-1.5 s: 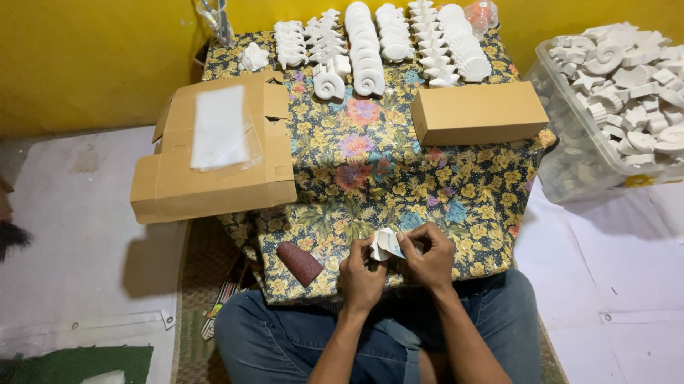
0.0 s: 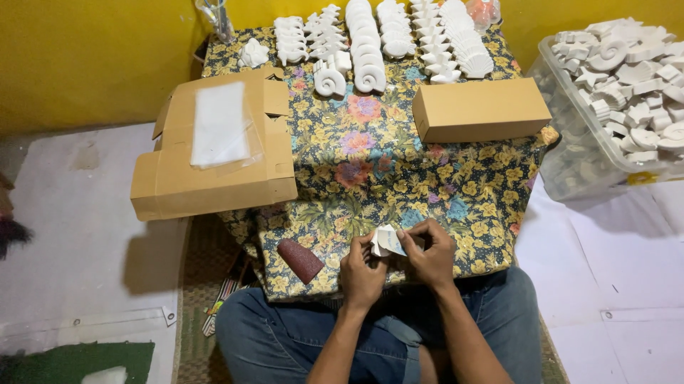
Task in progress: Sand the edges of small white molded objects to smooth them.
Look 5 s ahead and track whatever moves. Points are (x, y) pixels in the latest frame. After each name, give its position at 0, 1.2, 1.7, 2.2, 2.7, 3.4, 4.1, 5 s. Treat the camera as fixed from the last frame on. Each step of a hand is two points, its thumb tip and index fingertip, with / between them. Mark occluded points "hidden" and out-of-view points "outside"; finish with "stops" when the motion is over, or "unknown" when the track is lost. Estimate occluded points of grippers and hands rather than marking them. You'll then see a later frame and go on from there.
pale blue-backed sandpaper piece: (392, 242) (390, 250) (389, 251) (388, 253) (386, 258) (390, 247) (388, 259) (391, 246)
right hand: (401, 230)/(410, 235) (394, 235)/(405, 237) (394, 236)/(404, 239) (391, 238)/(400, 240) (388, 242)/(399, 245) (398, 232)/(407, 237) (391, 242)/(402, 244) (398, 232)/(407, 236)

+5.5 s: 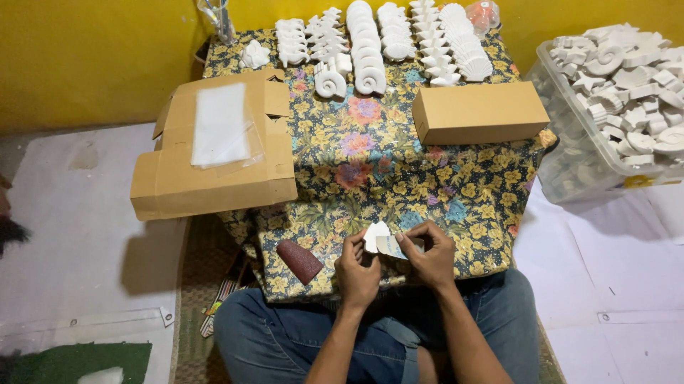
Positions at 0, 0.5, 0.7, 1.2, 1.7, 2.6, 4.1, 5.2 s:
left hand: (380, 256)/(365, 233) (380, 253)/(363, 234) (381, 252)/(364, 233) (382, 258)/(369, 237) (385, 260)/(373, 238) (387, 261)/(377, 239) stops

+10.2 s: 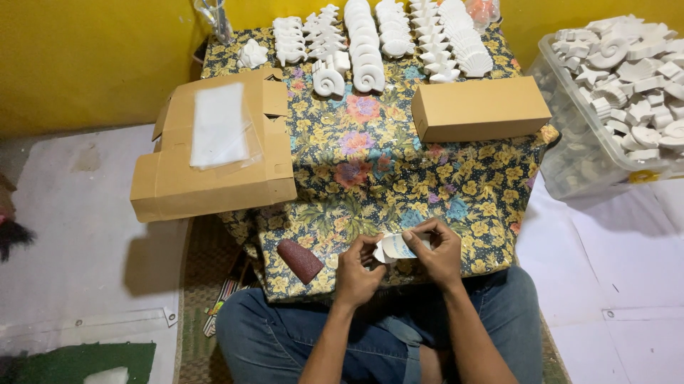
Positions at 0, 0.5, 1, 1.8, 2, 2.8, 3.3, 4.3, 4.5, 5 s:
pale blue-backed sandpaper piece: (401, 245) (398, 249) (396, 254) (401, 244) (399, 250) (397, 248) (396, 253) (409, 235) (407, 232) (392, 247)
right hand: (404, 231)/(414, 232) (400, 235)/(410, 235) (398, 240)/(409, 239) (405, 230)/(414, 233) (399, 236)/(410, 237) (403, 232)/(414, 236) (398, 238)/(409, 237) (422, 223)/(427, 229) (417, 225)/(423, 227) (393, 233)/(403, 236)

